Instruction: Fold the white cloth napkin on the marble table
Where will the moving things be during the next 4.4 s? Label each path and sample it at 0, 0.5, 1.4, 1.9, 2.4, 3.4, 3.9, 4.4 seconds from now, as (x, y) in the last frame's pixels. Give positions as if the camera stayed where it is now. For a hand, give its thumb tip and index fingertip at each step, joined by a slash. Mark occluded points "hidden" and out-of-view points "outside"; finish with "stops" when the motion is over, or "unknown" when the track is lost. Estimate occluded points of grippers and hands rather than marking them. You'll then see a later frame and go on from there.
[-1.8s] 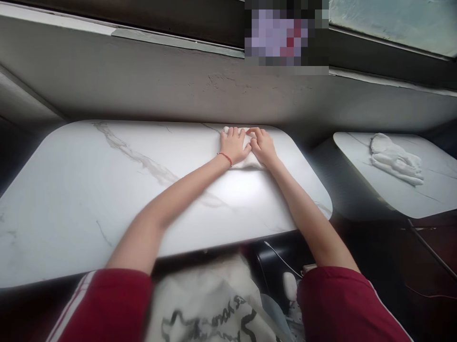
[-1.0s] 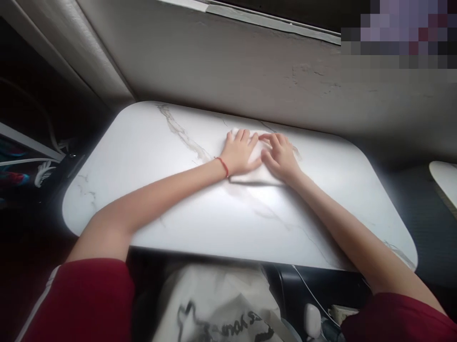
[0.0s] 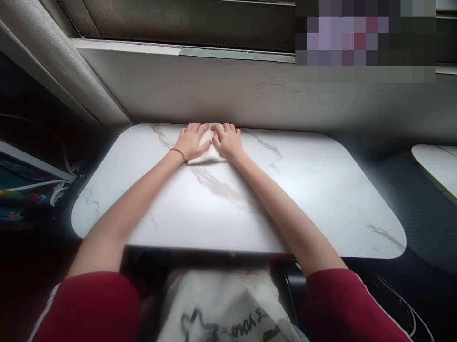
white cloth napkin: (208, 144) (157, 215) (144, 149) (155, 139) (158, 140) (235, 145) (240, 143) (240, 141)
left hand: (210, 141)/(209, 127) (158, 205)/(158, 180) (141, 141)/(143, 130) (154, 125)/(156, 118) (153, 128)/(156, 122) (234, 136)/(232, 128) (241, 132)/(237, 127) (239, 133)/(236, 128)
right hand: (215, 136)/(213, 129) (162, 201)/(162, 180) (146, 142)/(147, 134) (156, 127)/(160, 122) (158, 130)/(161, 128) (237, 142)/(235, 132) (242, 137)/(239, 127) (244, 138)/(242, 130)

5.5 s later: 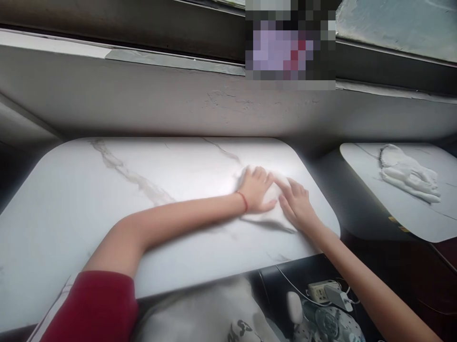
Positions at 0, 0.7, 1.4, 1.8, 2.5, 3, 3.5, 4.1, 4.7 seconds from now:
white cloth napkin: (272, 199) (286, 154) (284, 160) (305, 233) (228, 169) (206, 160) (205, 158) (207, 246) (137, 171)
left hand: (275, 200)/(270, 174) (289, 151)/(284, 139) (289, 158)/(281, 144) (306, 228)/(299, 201) (233, 167)/(229, 150) (210, 152)/(202, 139) (210, 152)/(201, 140) (211, 241)/(207, 209) (135, 171)/(128, 155)
right hand: (280, 196)/(273, 178) (295, 150)/(288, 142) (295, 157)/(285, 149) (316, 230)/(306, 210) (236, 167)/(235, 154) (214, 151)/(209, 142) (213, 150)/(208, 142) (216, 238)/(209, 213) (142, 166)/(142, 156)

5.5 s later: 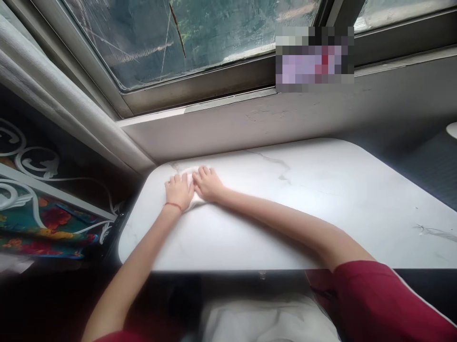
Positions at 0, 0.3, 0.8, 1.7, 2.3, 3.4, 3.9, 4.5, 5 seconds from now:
white cloth napkin: (192, 189) (174, 238) (154, 208) (178, 171) (227, 224) (242, 163) (241, 170) (267, 201) (287, 157)
left hand: (191, 183)/(185, 179) (171, 226)/(168, 212) (152, 201)/(151, 192) (177, 167)/(171, 158) (225, 217)/(226, 195) (237, 156)/(232, 150) (240, 164)/(234, 155) (265, 191)/(258, 176) (283, 150)/(277, 145)
right hand: (193, 185)/(194, 175) (172, 231)/(173, 209) (154, 204)/(153, 190) (180, 167)/(179, 163) (227, 220)/(219, 198) (241, 157)/(235, 150) (243, 166)/(238, 157) (268, 194)/(261, 179) (287, 150)/(281, 144)

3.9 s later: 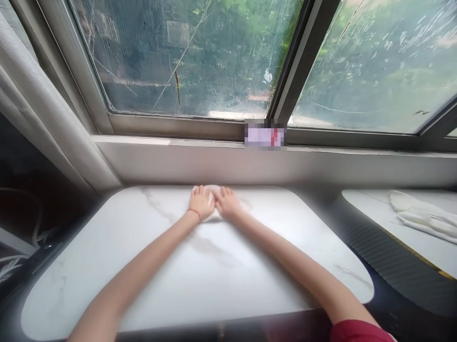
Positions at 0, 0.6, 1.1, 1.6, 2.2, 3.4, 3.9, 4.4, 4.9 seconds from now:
white cloth napkin: (214, 204) (234, 238) (253, 198) (255, 196) (289, 268) (291, 201) (300, 260) (221, 201) (215, 197)
left hand: (213, 199)/(209, 190) (233, 228)/(228, 212) (250, 192)/(246, 187) (251, 189)/(245, 184) (295, 268)/(286, 238) (295, 201)/(286, 188) (303, 263)/(292, 235) (223, 201)/(219, 188) (216, 196)/(213, 185)
right hand: (216, 202)/(213, 192) (236, 231)/(231, 215) (253, 193)/(249, 187) (254, 190)/(250, 184) (298, 259)/(283, 235) (299, 195)/(292, 190) (309, 254)/(298, 236) (227, 195)/(224, 190) (221, 190)/(220, 186)

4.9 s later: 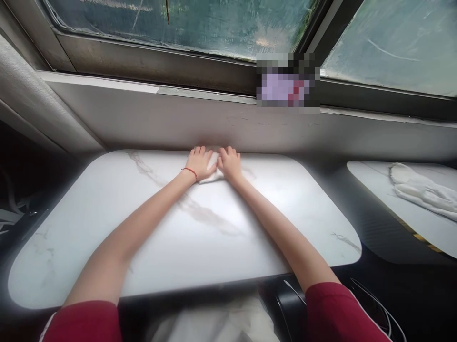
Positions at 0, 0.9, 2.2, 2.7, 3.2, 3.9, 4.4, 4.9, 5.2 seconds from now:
white cloth napkin: (213, 165) (168, 182) (86, 251) (153, 176) (168, 173) (187, 198) (208, 166) (215, 173) (251, 224)
left hand: (215, 165)/(211, 152) (167, 184)/(164, 168) (80, 254)/(76, 229) (150, 175)/(149, 163) (168, 170)/(164, 160) (185, 194)/(182, 183) (208, 160)/(204, 155) (217, 169)/(210, 161) (255, 223)/(251, 203)
right hand: (220, 158)/(218, 154) (173, 177)/(172, 168) (82, 244)/(79, 218) (157, 171)/(156, 161) (171, 170)/(172, 160) (188, 194)/(187, 179) (212, 160)/(210, 154) (219, 169)/(216, 160) (257, 217)/(249, 200)

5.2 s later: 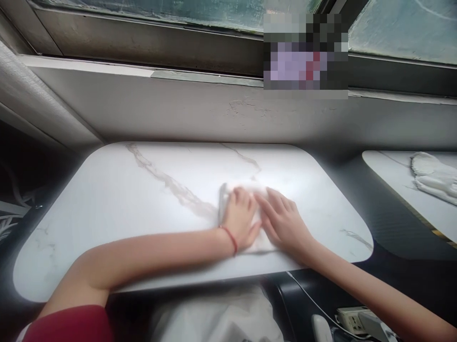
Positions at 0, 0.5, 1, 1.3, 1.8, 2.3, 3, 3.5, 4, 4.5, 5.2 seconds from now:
white cloth napkin: (254, 219) (250, 166) (278, 164) (304, 197) (310, 195) (255, 172) (227, 163) (220, 244) (192, 177) (137, 178) (94, 228)
left hand: (259, 218)/(255, 196) (253, 168)/(247, 154) (284, 171)/(277, 152) (310, 219)/(312, 188) (309, 202)/(310, 186) (252, 183)/(255, 167) (222, 178)/(226, 159) (214, 266)/(220, 228) (194, 192)/(193, 172) (133, 193)/(135, 177) (80, 237)/(89, 216)
right hand: (261, 212)/(252, 193) (258, 164)/(253, 154) (288, 152)/(287, 149) (315, 177)/(318, 164) (313, 188)/(317, 175) (256, 170)/(258, 156) (226, 164)/(232, 152) (220, 239)/(221, 211) (193, 180)/(195, 163) (136, 181)/(140, 166) (82, 239)/(94, 205)

